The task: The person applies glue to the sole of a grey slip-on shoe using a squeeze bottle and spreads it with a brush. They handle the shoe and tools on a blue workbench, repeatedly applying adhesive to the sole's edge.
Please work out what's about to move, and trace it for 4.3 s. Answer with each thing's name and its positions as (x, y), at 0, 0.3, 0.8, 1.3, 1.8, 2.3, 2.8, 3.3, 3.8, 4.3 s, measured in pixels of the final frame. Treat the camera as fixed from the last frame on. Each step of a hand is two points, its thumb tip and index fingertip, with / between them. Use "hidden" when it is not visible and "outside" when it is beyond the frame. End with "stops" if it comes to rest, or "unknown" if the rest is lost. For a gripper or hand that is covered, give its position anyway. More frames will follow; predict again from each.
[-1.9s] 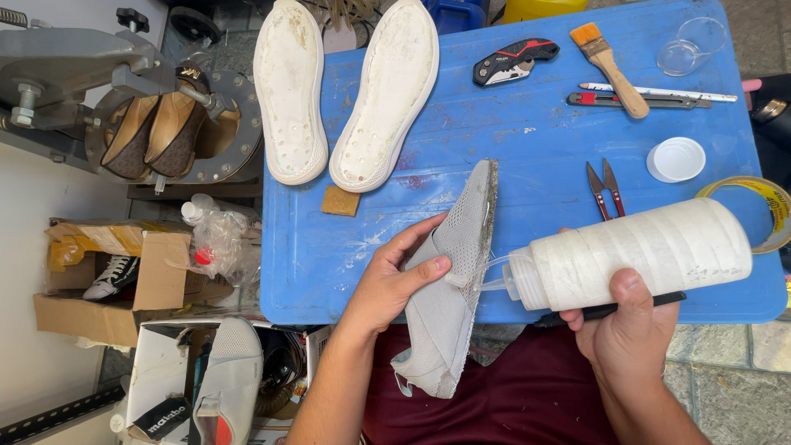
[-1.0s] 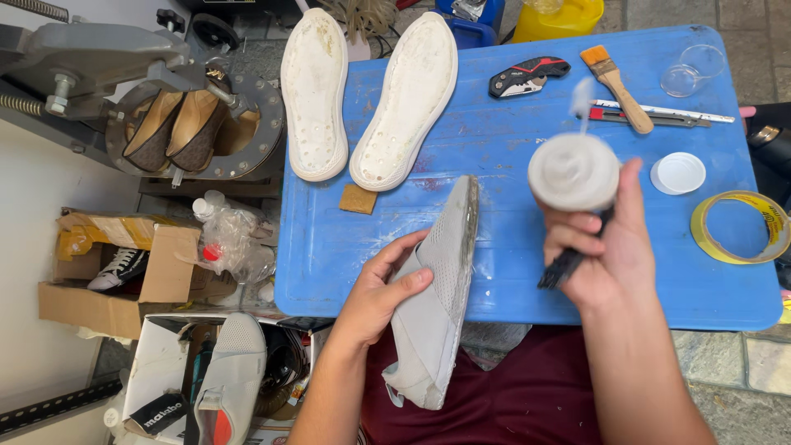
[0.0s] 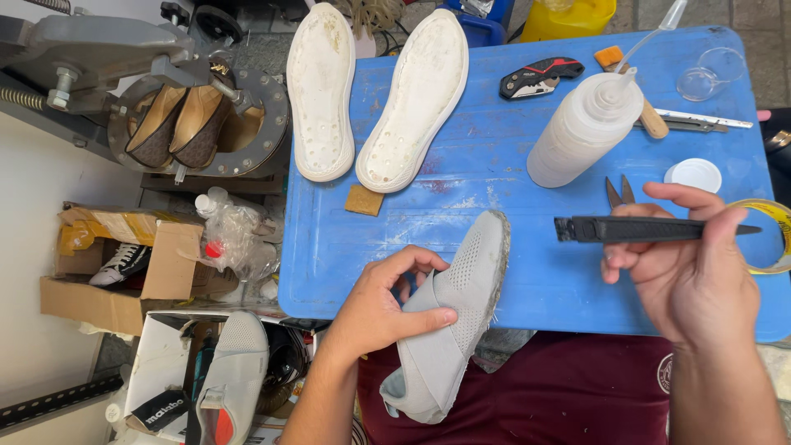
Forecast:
black long-handled brush: (655, 230) (649, 244) (620, 248) (613, 246) (612, 253) (610, 240) (610, 249) (604, 255) (598, 266) (599, 256)
left hand: (450, 320)/(441, 273) (456, 319)/(446, 271) (457, 319)/(451, 272) (459, 314)/(451, 269) (459, 306)/(450, 265) (462, 306)/(453, 265) (463, 303)/(451, 262) stops
right hand: (725, 210)/(647, 201) (615, 246)/(621, 233) (579, 246)/(586, 231) (573, 242)/(580, 227) (571, 251)/(579, 232) (573, 240)/(581, 223) (571, 249)/(575, 234) (567, 256)/(570, 242) (559, 269)/(563, 253) (564, 258)/(569, 241)

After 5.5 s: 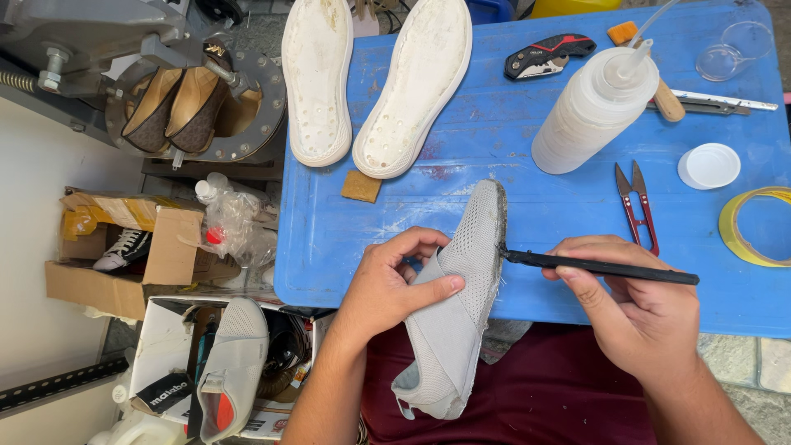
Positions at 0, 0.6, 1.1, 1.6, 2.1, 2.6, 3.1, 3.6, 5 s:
black long-handled brush: (599, 266) (590, 280) (591, 286) (590, 266) (591, 281) (591, 242) (587, 265) (580, 276) (588, 268)
left hand: (459, 286)/(447, 246) (458, 279)/(447, 246) (456, 277)/(446, 243) (454, 274)/(445, 241) (455, 273)/(446, 241) (455, 272)/(445, 239) (455, 269)/(445, 239) (453, 264)/(443, 238) (450, 254)/(442, 232)
right hand: (565, 272)/(563, 255) (558, 287)/(557, 266) (563, 293)/(559, 275) (559, 270)/(558, 252) (563, 287)/(559, 268) (561, 251)/(563, 234) (559, 273)/(557, 256) (554, 285)/(552, 265) (566, 281)/(558, 262)

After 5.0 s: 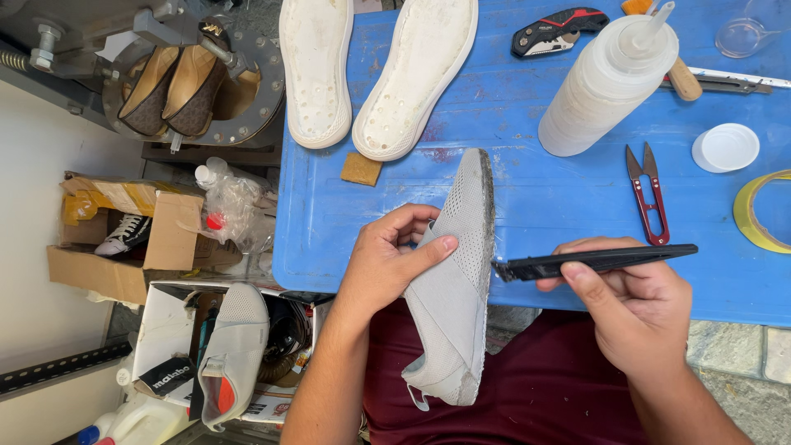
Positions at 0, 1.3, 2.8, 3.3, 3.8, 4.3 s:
black long-handled brush: (596, 260) (573, 271) (571, 318) (591, 327) (593, 307) (582, 257)
left hand: (453, 243)/(445, 221) (450, 232)/(443, 210) (447, 230)/(442, 209) (447, 230)/(443, 207) (441, 231)/(436, 201) (448, 234)/(443, 206)
right hand: (572, 273)/(565, 253) (559, 280)/(549, 262) (543, 323)/(540, 301) (558, 333)/(554, 311) (567, 312)/(568, 277) (562, 252)/(552, 234)

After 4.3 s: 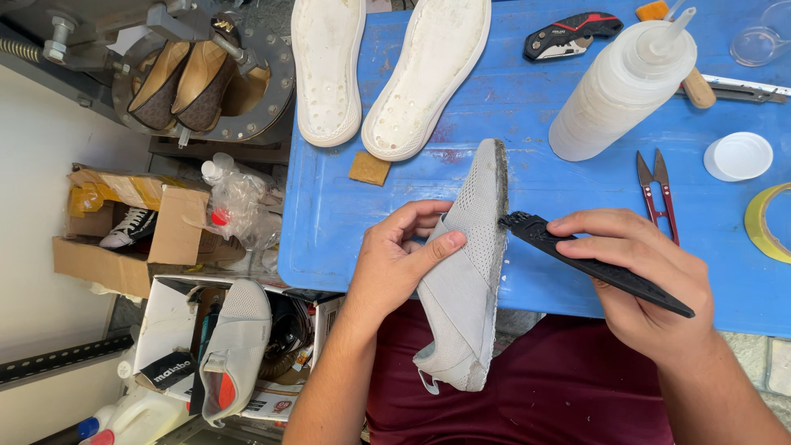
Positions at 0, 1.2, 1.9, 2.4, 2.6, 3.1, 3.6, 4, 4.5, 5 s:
grey slip-on shoe: (465, 267) (462, 269) (462, 271) (447, 271) (444, 276) (447, 219) (480, 198) (484, 200) stops
white squeeze bottle: (620, 90) (620, 90) (620, 90) (620, 90) (620, 90) (608, 108) (676, 210) (698, 213) (688, 219) (688, 240)
black long-handled brush: (596, 265) (597, 295) (605, 312) (706, 295) (645, 282) (569, 191) (689, 268) (689, 268) (688, 271) (700, 291)
left hand: (460, 237)/(455, 209) (456, 238)/(451, 210) (453, 234)/(444, 202) (399, 293)/(394, 259) (407, 299)/(392, 255) (424, 247)/(415, 225) (465, 234)/(453, 221) (469, 240)/(458, 224) stops
right hand: (575, 258)/(566, 240) (579, 294)/(563, 281) (597, 317)/(580, 304) (765, 285)/(704, 290) (690, 239)/(658, 245) (658, 115)/(580, 98) (717, 234)/(699, 209) (668, 230)/(683, 218) (661, 235)/(674, 222) (669, 257)/(679, 240)

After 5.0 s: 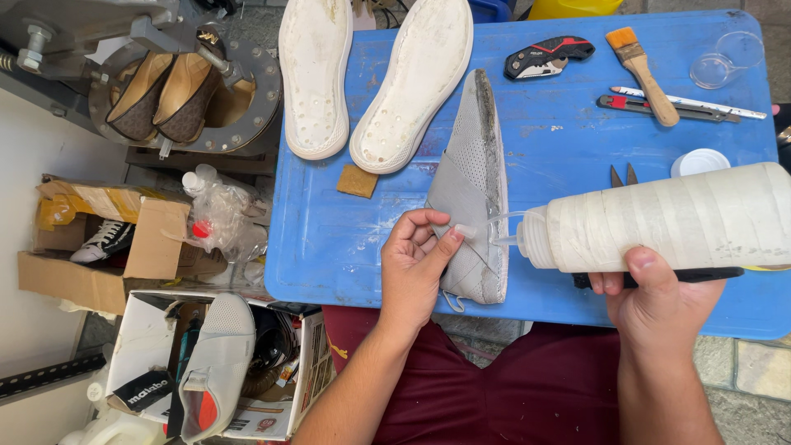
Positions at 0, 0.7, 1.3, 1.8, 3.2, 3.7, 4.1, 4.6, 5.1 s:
grey slip-on shoe: (473, 194) (475, 192) (463, 201) (457, 204) (474, 192) stops
white squeeze bottle: (658, 222) (665, 250) (648, 227) (586, 123) (599, 107) stops
black long-handled brush: (667, 276) (678, 303) (631, 282) (567, 209) (605, 240) (571, 261) (595, 258) (578, 257) (579, 267)
left hand: (456, 233)/(448, 217) (458, 229)/(449, 212) (438, 227)/(430, 213) (441, 230)/(427, 215) (472, 235)/(455, 210) stops
right hand: (640, 245)/(648, 231) (645, 274)/(655, 250) (678, 233)/(637, 224) (620, 122)/(552, 119) (565, 242)/(580, 221) (544, 252)/(549, 232) (557, 251)/(560, 237) (544, 254)/(548, 234) (545, 265)/(547, 245)

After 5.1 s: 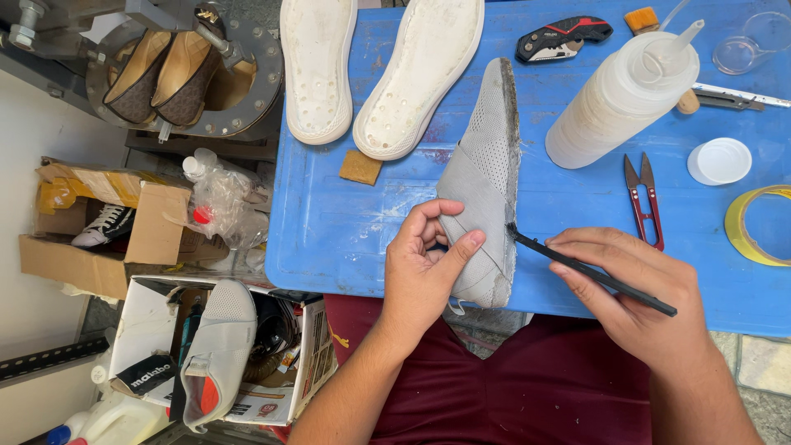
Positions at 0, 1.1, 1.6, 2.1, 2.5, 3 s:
black long-handled brush: (592, 272) (591, 295) (589, 303) (586, 312) (588, 318) (602, 315)
right hand: (556, 269)/(559, 248) (559, 294)/(557, 270) (557, 303)/(554, 276) (555, 312)/(553, 283) (556, 318)/(553, 286) (566, 312)/(568, 284)

